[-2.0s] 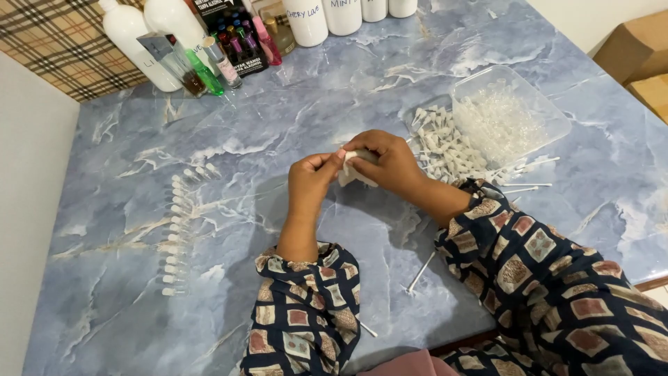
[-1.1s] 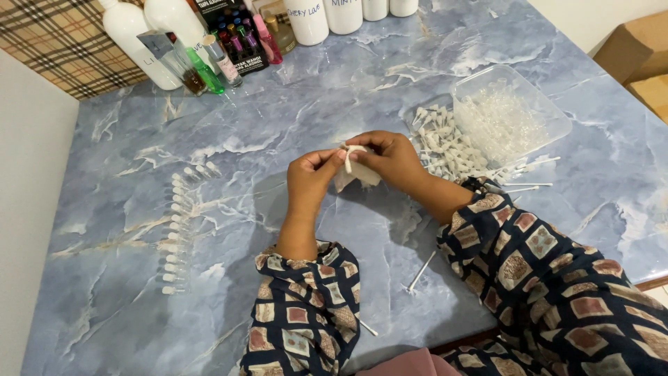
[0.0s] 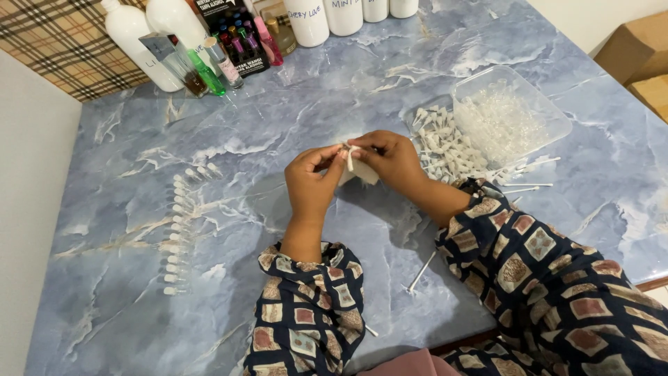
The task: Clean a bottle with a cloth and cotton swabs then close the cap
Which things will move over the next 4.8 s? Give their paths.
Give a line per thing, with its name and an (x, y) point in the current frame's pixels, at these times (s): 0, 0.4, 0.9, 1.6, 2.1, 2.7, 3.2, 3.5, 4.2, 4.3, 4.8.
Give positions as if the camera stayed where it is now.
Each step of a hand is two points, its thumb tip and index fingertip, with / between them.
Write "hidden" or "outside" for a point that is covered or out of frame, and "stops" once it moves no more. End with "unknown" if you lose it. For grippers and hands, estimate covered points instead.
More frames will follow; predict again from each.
cream cloth: (360, 169) (361, 168) (362, 171) (353, 211) (364, 219) stops
white cotton swab: hidden hidden hidden (396, 148) (387, 153) (357, 148) (355, 150) (355, 151) (352, 157) stops
left hand: (344, 154)/(340, 145) (344, 153)/(340, 146) (348, 152)/(342, 140) (330, 152)/(335, 143) (344, 163)/(341, 143) (343, 163)/(341, 148) (343, 167)/(345, 150) (343, 166)/(343, 149) (352, 166)/(348, 147) stops
right hand: (351, 154)/(351, 141) (351, 154)/(348, 141) (350, 148)/(350, 140) (346, 202)/(340, 193) (394, 145)/(385, 144) (379, 147)/(380, 149) (374, 143)/(377, 147) (374, 145)/(375, 150) (358, 153)/(365, 158) (357, 153)/(363, 154) (368, 149)/(365, 151)

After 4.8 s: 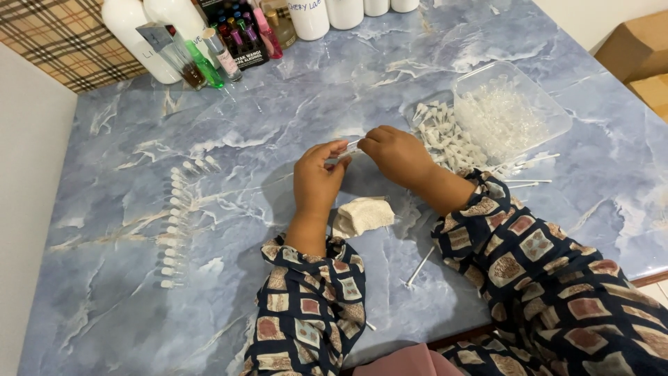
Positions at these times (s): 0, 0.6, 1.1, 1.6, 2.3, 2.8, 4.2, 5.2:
right hand: (368, 146)/(365, 147) (364, 149)/(364, 152) (361, 150)/(361, 150) (363, 149)/(364, 151) (360, 150)/(363, 150) (361, 154)/(362, 152) (364, 149)/(367, 147) (357, 168)/(351, 157)

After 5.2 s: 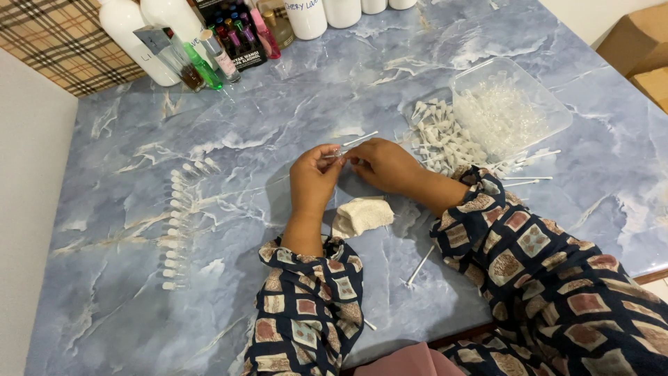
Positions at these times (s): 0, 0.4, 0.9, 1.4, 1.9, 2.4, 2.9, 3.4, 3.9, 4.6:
white cotton swab: (342, 155) (346, 160) (351, 156) (358, 155) (365, 154) (367, 152) (370, 151) (372, 149) (368, 143) (355, 166)
white bottle cap with stem: hidden hidden hidden hidden hidden (407, 131) (358, 149) (340, 165) (327, 163) (333, 165)
left hand: (343, 162)/(338, 148) (345, 171)/(344, 154) (352, 176)/(334, 146) (412, 149)/(405, 120) (417, 142)/(418, 110) (409, 137)/(404, 106) (360, 166)/(350, 143) (344, 169)/(339, 157) (329, 164)/(329, 157) (330, 165)/(329, 161)
right hand: (356, 168)/(349, 157) (358, 170)/(351, 157) (361, 158)/(356, 152) (440, 136)/(434, 134) (431, 136)/(429, 138) (414, 122)/(411, 114) (370, 151)/(362, 136) (392, 146)/(389, 143) (384, 142)/(385, 139) (370, 165)/(377, 169)

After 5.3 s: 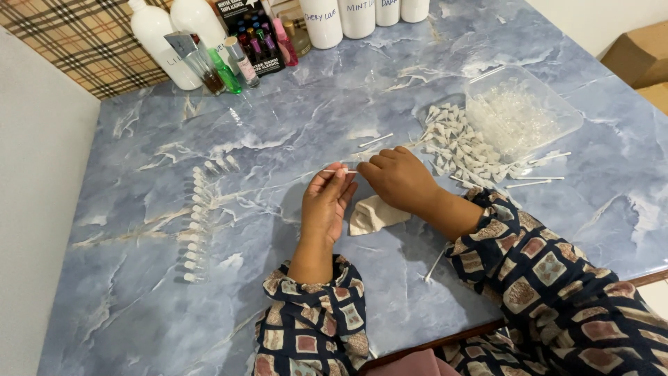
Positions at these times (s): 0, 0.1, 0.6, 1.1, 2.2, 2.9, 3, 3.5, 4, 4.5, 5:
cream cloth: (376, 216) (376, 216) (376, 216) (376, 216) (368, 187) (370, 176) (371, 179) (370, 177) (373, 179) (372, 180) (378, 165)
white cotton swab: (353, 171) (353, 171) (354, 171) (373, 180) hidden hidden hidden hidden hidden hidden hidden
left hand: (341, 170)/(340, 167) (340, 170)/(340, 166) (341, 171)/(340, 165) (337, 171)/(337, 161) (359, 180)/(357, 175) (361, 177)/(358, 179) (363, 178)/(358, 179) (366, 180)/(363, 182) (369, 182)/(366, 183) (369, 183)/(365, 184) (370, 186)/(369, 178)
right hand: (366, 171)/(365, 173) (366, 171)/(365, 172) (367, 171)/(365, 172) (382, 177)/(382, 173) (365, 178)/(359, 162) (366, 165)/(366, 157) (361, 171)/(361, 160) (363, 169)/(362, 161) (366, 174)/(364, 165) (367, 173)/(366, 166) (375, 159)/(375, 154)

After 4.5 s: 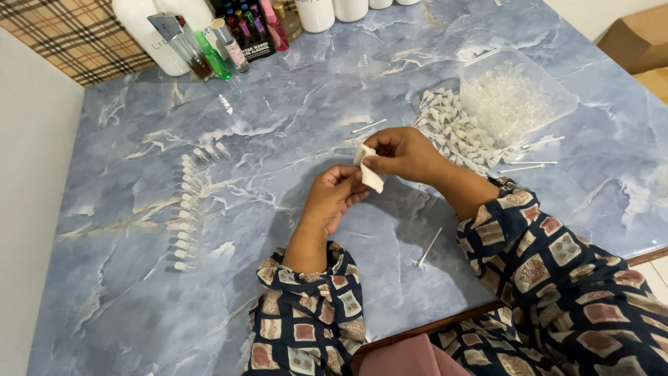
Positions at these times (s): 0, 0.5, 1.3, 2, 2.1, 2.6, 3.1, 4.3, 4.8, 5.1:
cream cloth: (368, 169) (375, 153) (382, 193) (380, 211) stops
white bottle cap with stem: hidden hidden (348, 167) (350, 164) (350, 163) (365, 129) (355, 136) (354, 135) (364, 129) (356, 128)
left hand: (366, 172)/(361, 173) (367, 175)/(365, 167) (348, 166)/(344, 164) (348, 164)/(342, 167) (349, 163)/(343, 166) (335, 153)/(327, 138) (357, 160)/(351, 142) (353, 151)/(350, 133) stops
right hand: (364, 162)/(362, 154) (371, 148)/(371, 142) (375, 181)/(370, 169) (355, 169)/(355, 158) (355, 167)/(354, 156) (372, 136)/(370, 126) (363, 140)/(356, 130) (359, 142)/(356, 132) (363, 133)/(362, 118) (361, 141)/(359, 116)

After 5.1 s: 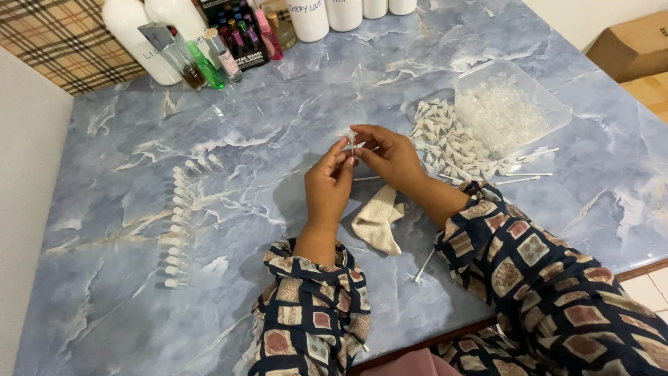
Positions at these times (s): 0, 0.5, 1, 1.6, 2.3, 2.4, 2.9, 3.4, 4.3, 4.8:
left hand: (351, 161)/(346, 137) (350, 159)/(346, 139) (347, 162)/(341, 150) (355, 161)/(345, 140) (351, 159)/(340, 139) (348, 158)/(338, 139) (337, 152)/(341, 138) (349, 156)/(346, 137) (354, 159)/(349, 148) (350, 159)/(340, 142)
right hand: (358, 150)/(355, 126) (354, 160)/(350, 129) (350, 158)/(349, 138) (357, 151)/(358, 126) (360, 151)/(353, 125) (360, 154)/(351, 128) (356, 158)/(356, 125) (350, 163)/(351, 128) (351, 155)/(351, 134) (357, 146)/(355, 124)

